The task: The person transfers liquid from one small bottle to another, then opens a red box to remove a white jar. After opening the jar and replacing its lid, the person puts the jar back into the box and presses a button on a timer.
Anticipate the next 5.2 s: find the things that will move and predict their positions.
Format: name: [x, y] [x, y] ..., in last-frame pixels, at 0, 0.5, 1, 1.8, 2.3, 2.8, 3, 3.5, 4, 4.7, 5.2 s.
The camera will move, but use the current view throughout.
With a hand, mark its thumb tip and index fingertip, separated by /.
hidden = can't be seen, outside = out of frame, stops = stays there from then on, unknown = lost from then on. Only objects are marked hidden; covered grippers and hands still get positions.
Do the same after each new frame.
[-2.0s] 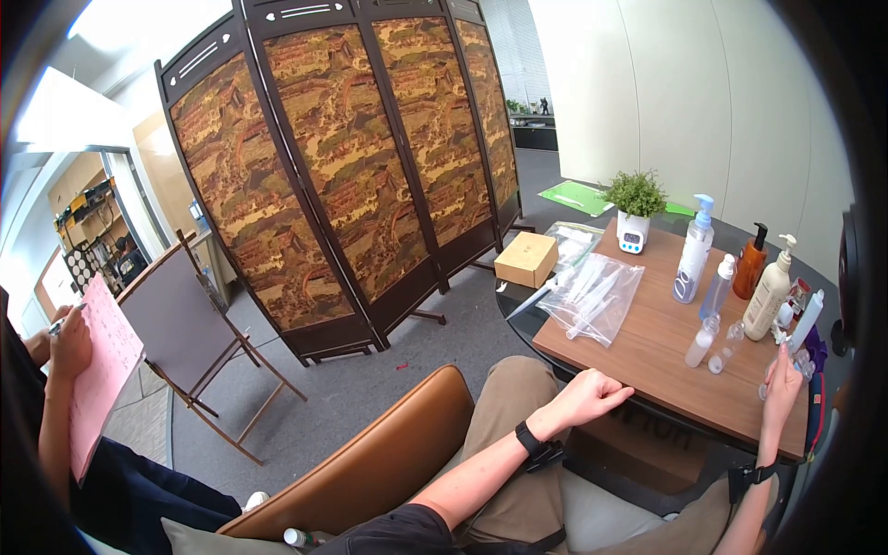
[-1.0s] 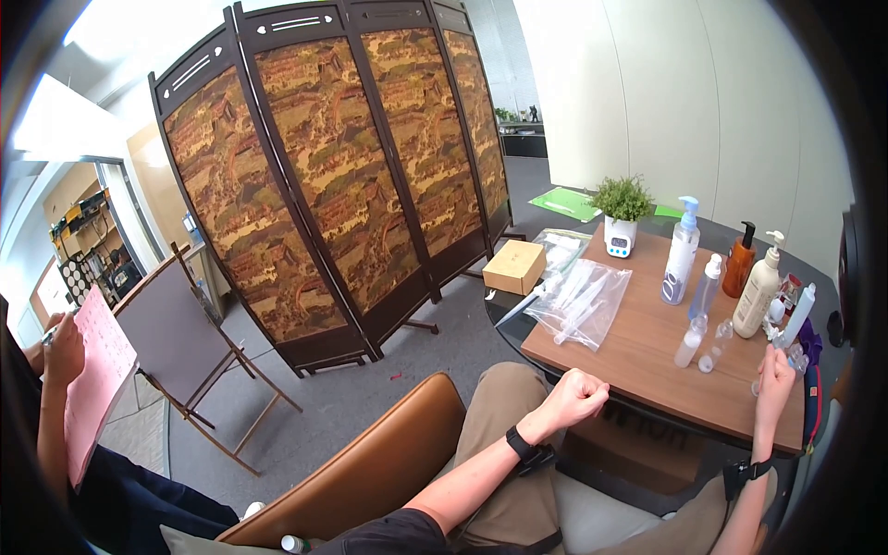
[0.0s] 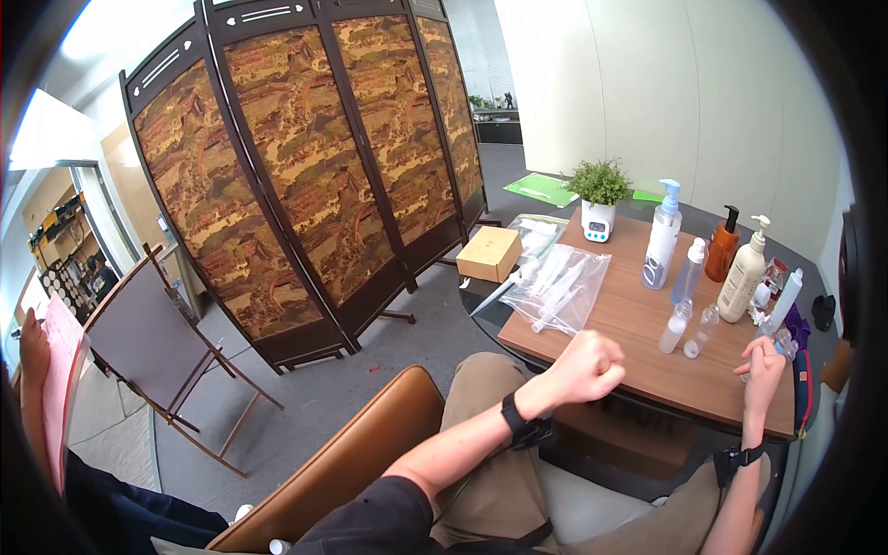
small clear plastic bottle: [676, 327] [676, 327] [676, 327] [676, 327] [676, 325] [698, 334] [706, 336] [726, 351] [720, 354] [704, 301] [703, 321]
small clear plastic bottle: [701, 333] [701, 333] [701, 333] [701, 333] [701, 333] [701, 333] [701, 333] [701, 333] [701, 333] [659, 318] [663, 334]
left hand: [615, 360]/[595, 371] [645, 319]/[623, 329] [639, 324]/[618, 334] [652, 318]/[641, 325] [677, 340]/[670, 314] [691, 357]/[687, 332] [700, 360]/[695, 336] [699, 347]/[695, 320] [703, 343]/[697, 312] [661, 326]/[657, 304] [665, 341]/[662, 317]
right hand: [756, 345]/[745, 364] [762, 333]/[747, 365] [755, 339]/[742, 373] [738, 343]/[750, 327] [698, 343]/[702, 334] [695, 349]/[705, 332] [702, 350]/[711, 332] [725, 340]/[732, 331] [716, 351]/[726, 340] [696, 299]/[704, 284] [693, 327]/[702, 303]

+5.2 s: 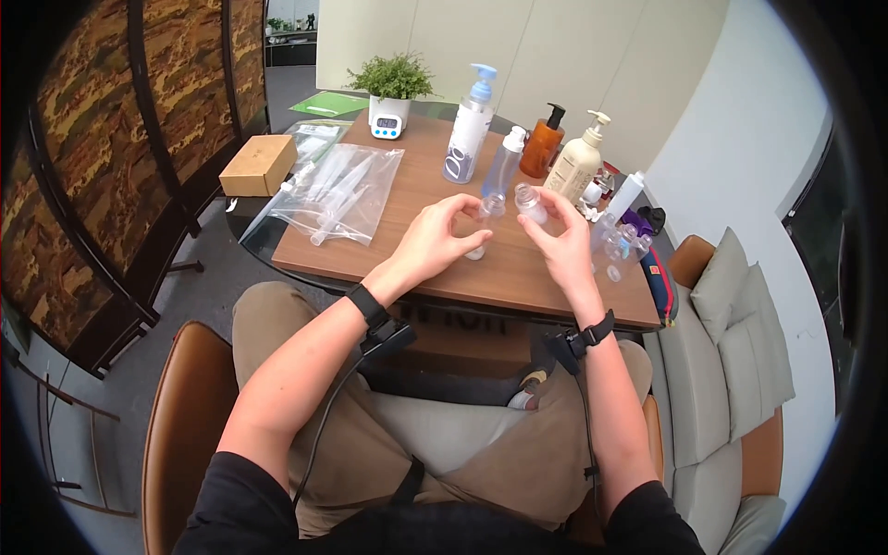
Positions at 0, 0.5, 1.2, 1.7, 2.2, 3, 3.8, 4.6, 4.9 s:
right hand: [522, 218]/[530, 192] [521, 220]/[526, 187] [529, 214]/[527, 183] [532, 214]/[529, 182] [535, 214]/[528, 181] stops

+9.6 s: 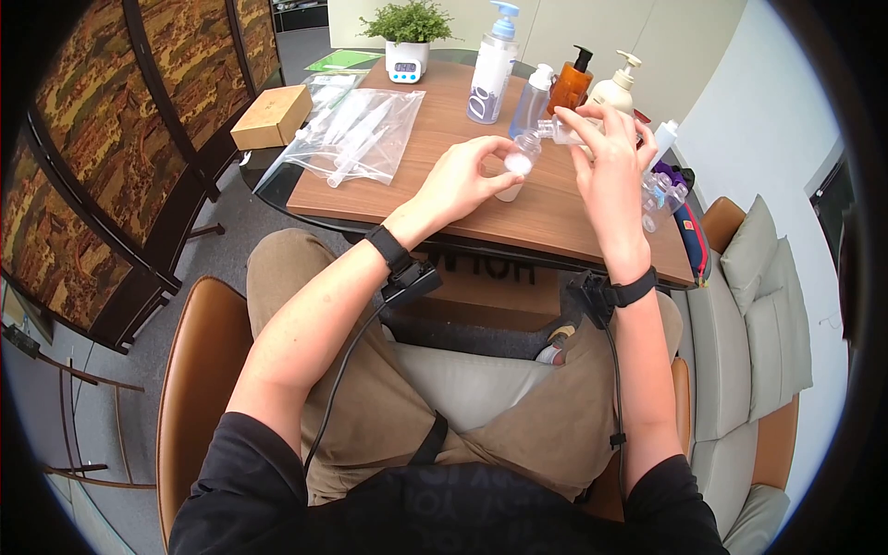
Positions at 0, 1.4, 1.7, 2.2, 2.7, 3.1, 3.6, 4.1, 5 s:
small clear plastic bottle: [569, 132] [554, 166] stops
right hand: [578, 142]/[562, 113] [537, 164]/[547, 140] [545, 167]/[571, 139] [565, 156]/[568, 159] [540, 169]/[543, 170] [556, 162]/[558, 173] [719, 174]/[763, 203] [578, 171]/[579, 165] [531, 186]/[543, 166]

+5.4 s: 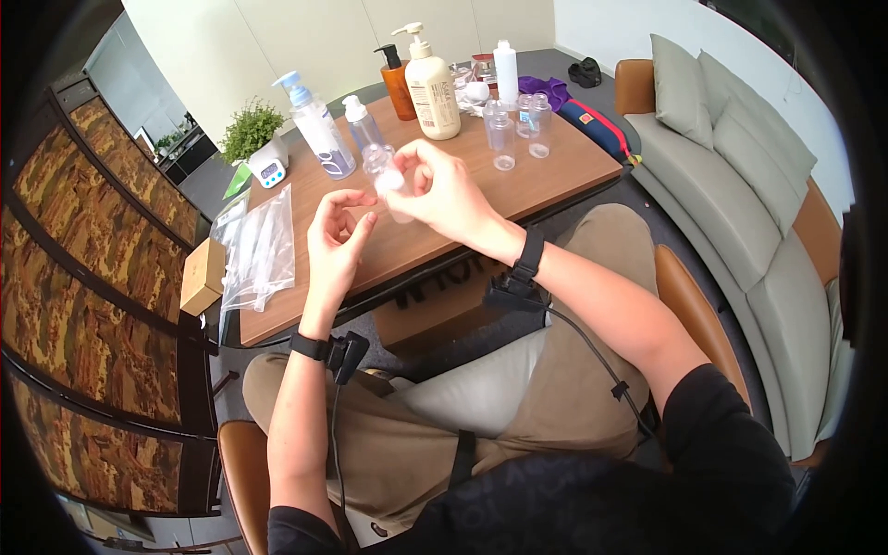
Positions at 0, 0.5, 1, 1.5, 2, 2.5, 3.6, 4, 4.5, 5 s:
small clear plastic bottle: [395, 179] [395, 179] [395, 179] [362, 197] [370, 202] [365, 206] stops
small clear plastic bottle: [388, 183] [439, 163] [424, 173] [410, 174] [399, 184] [409, 179] [406, 182] [400, 163] stops
left hand: [375, 216]/[361, 194] [368, 212]/[364, 203] [399, 195]/[379, 176] [374, 197]/[359, 186] [383, 206]/[372, 189] [382, 212]/[369, 197] stops
right hand: [386, 195]/[397, 171] [431, 164]/[444, 147] [417, 177]/[431, 157] [404, 184]/[415, 161] [394, 187]/[400, 167] [402, 184]/[413, 161] [400, 190]/[403, 165] [399, 181]/[397, 147] [396, 183]/[390, 150] [400, 184]/[389, 152]

